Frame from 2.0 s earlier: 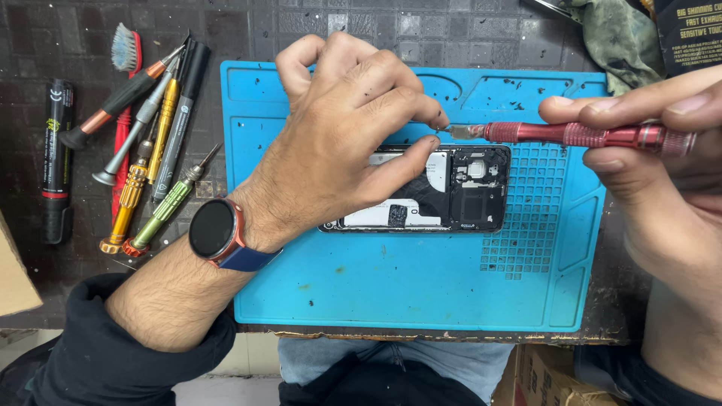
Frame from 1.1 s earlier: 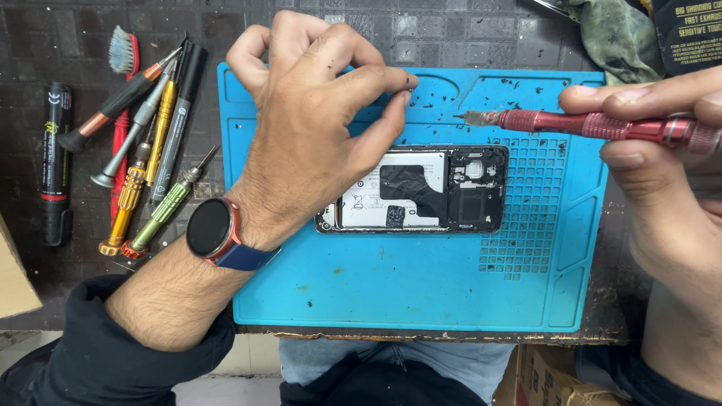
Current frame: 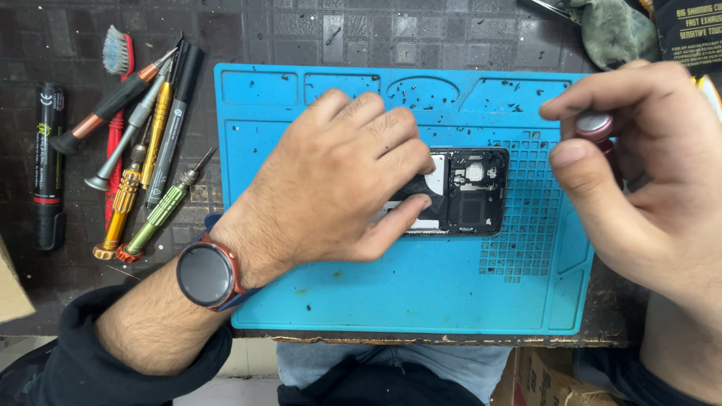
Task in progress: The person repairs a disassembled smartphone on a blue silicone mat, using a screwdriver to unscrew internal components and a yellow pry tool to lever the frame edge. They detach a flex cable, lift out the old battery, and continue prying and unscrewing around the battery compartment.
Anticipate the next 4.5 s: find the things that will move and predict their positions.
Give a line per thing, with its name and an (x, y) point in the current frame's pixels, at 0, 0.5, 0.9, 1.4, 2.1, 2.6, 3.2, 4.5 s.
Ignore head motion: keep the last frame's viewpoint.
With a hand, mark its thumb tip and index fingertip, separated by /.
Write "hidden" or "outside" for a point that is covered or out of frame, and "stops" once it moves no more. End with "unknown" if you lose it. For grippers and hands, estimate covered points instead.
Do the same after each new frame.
red precision screwdriver: (596, 133) (483, 174) (513, 173) (554, 170) (546, 178) (541, 182) hidden (660, 82)
opened smartphone: (420, 192) (417, 192) (451, 192) (413, 191) stops
black motherboard cover with film flap: (474, 191) (458, 189) (468, 203) (509, 154) (530, 36) (519, 40) stops
left hand: (417, 205)/(407, 168) (426, 200)/(400, 168) (441, 201)/(420, 189) (455, 230)/(434, 153) (439, 249)/(436, 151) (440, 253)/(437, 150) (442, 250)/(436, 147) (430, 239)/(434, 144)
right hand: (553, 141)/(567, 100) (464, 214)/(469, 165) (438, 229)/(458, 185) (504, 184)/(530, 159) (566, 87)/(571, 61) (487, 172)/(492, 152) (504, 176)/(480, 164) (611, 84)/(607, 64)

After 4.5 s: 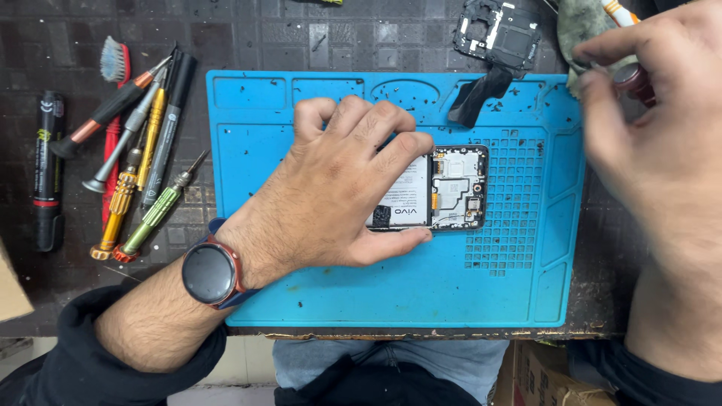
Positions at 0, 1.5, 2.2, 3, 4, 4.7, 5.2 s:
red precision screwdriver: (634, 81) (514, 190) (532, 204) (525, 186) (518, 185) stops
right hand: (589, 85)/(583, 65) (492, 214)/(488, 191) (498, 230)/(472, 193) (494, 214)/(489, 193) (491, 213)/(484, 193) stops

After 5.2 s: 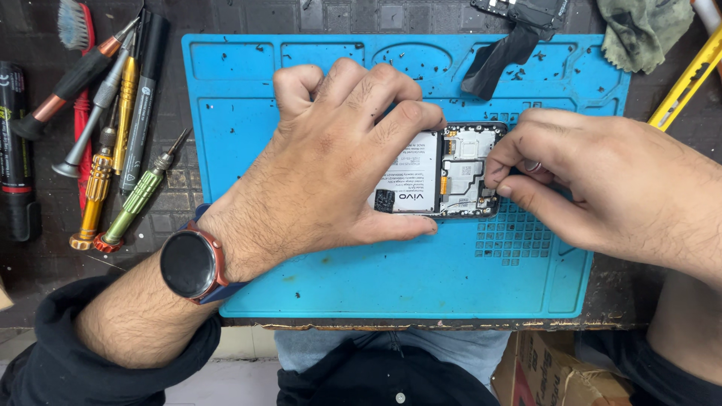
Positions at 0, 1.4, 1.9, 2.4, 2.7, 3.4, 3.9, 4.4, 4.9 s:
red precision screwdriver: (530, 166) (578, 21) hidden hidden hidden hidden hidden hidden hidden
opened smartphone: (408, 171) (392, 153) (403, 173) (394, 181) (394, 180) (392, 187) (392, 204) (397, 206) (392, 200)
yellow utility knife: (688, 78) (688, 78) (688, 78) (688, 78) (696, 55) outside hidden hidden (609, 155)
left hand: (424, 234)/(429, 117) (428, 214)/(361, 86) (424, 171)/(416, 110) (406, 156)/(426, 102) (393, 153)/(438, 106) (378, 130)/(448, 115) (405, 146)/(424, 110) (417, 149)/(431, 116) (385, 116)/(388, 105)
right hand: (499, 192)/(496, 170) (601, 65)/(586, 0) outside outside (669, 57)/(704, 44) (686, 69)/(695, 66) (680, 54)/(669, 33) (596, 81)/(619, 70) (576, 140)/(604, 125)

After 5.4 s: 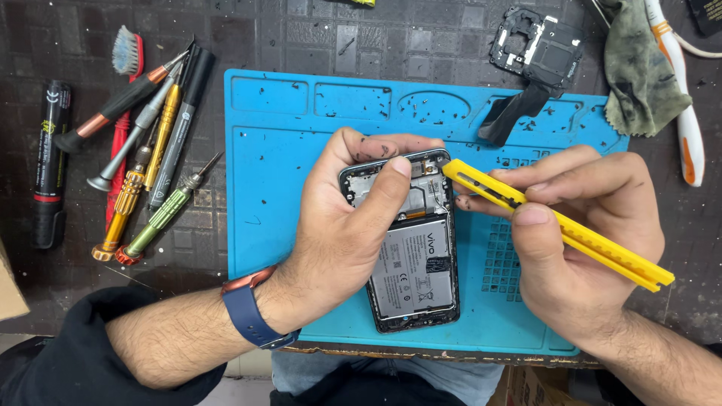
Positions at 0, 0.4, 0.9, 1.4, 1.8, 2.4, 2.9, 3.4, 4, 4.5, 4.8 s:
yellow utility knife: (558, 223) (551, 228) (533, 216) (522, 231) (523, 230) (525, 221) (532, 231) (539, 226) (529, 217) hidden (538, 209)
left hand: (399, 162)/(391, 163) (403, 161)/(393, 160) (408, 162)/(401, 160) (412, 163)/(406, 156) (411, 163)/(397, 158) (411, 164)/(401, 160) (412, 162)/(403, 162) (415, 162)/(405, 159) (416, 161)/(401, 158) (417, 161)/(405, 154) (412, 161)/(400, 156)
right hand: (523, 207)/(549, 185) (521, 203)/(550, 196) (526, 193)/(545, 195) (531, 210)/(557, 201) (524, 211)/(554, 205) (519, 198)/(545, 204) (521, 203)/(547, 209) (527, 197)/(548, 202) (538, 192)/(552, 191) (548, 189)/(557, 191) (541, 194)/(558, 193)

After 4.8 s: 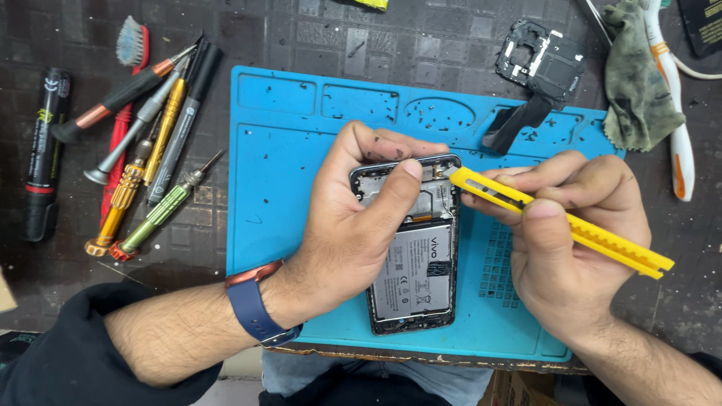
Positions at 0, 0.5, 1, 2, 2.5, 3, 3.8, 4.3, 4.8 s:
opened smartphone: (408, 242) (408, 242) (408, 241) (408, 244) (411, 246) (419, 252) (427, 254) (429, 257) (430, 265)
yellow utility knife: (561, 221) (556, 226) (552, 208) (566, 226) (582, 248) (600, 189) (594, 172) (591, 158) (599, 256)
left hand: (414, 166)/(401, 160) (414, 166)/(399, 161) (415, 165)/(403, 157) (411, 172)/(406, 160) (421, 183)/(407, 166) (437, 213)/(423, 175) (447, 215)/(434, 173) (451, 220)/(436, 176) (462, 244)/(465, 199)
right hand: (539, 203)/(555, 202) (532, 209)/(549, 207) (533, 188)/(543, 196) (546, 213)/(560, 206) (550, 234)/(586, 217) (607, 200)/(629, 173) (591, 178)/(612, 158) (598, 163)/(619, 143) (581, 250)/(622, 242)

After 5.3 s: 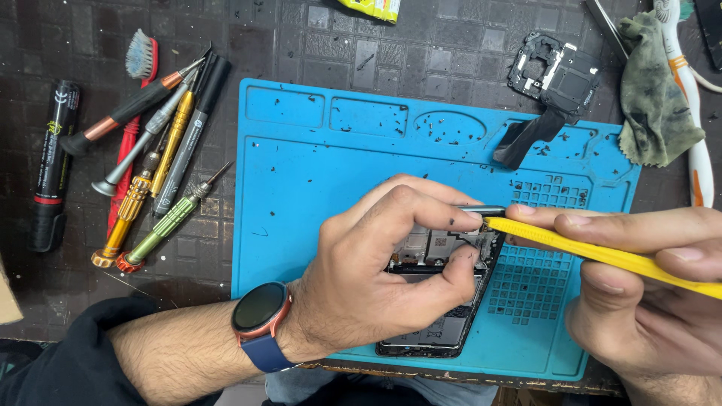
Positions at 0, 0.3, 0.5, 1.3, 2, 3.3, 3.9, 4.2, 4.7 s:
yellow utility knife: (609, 257) (610, 252) (613, 242) (606, 247) (606, 234) (604, 232) (600, 277) (607, 211) (609, 220)
left hand: (470, 259)/(455, 221) (467, 255)/(444, 229) (468, 253)/(442, 233) (465, 252)/(441, 227) (463, 245)/(440, 212) (463, 244)/(440, 211) (452, 239)/(423, 218) (451, 245)/(415, 222) (464, 259)/(422, 231)
right hand: (612, 265)/(624, 229) (605, 257)/(601, 227) (617, 254)/(615, 215) (597, 246)/(583, 220) (587, 230)/(577, 206) (588, 230)/(579, 209) (538, 228)/(534, 211) (578, 201)/(623, 182) (606, 226)/(637, 197)

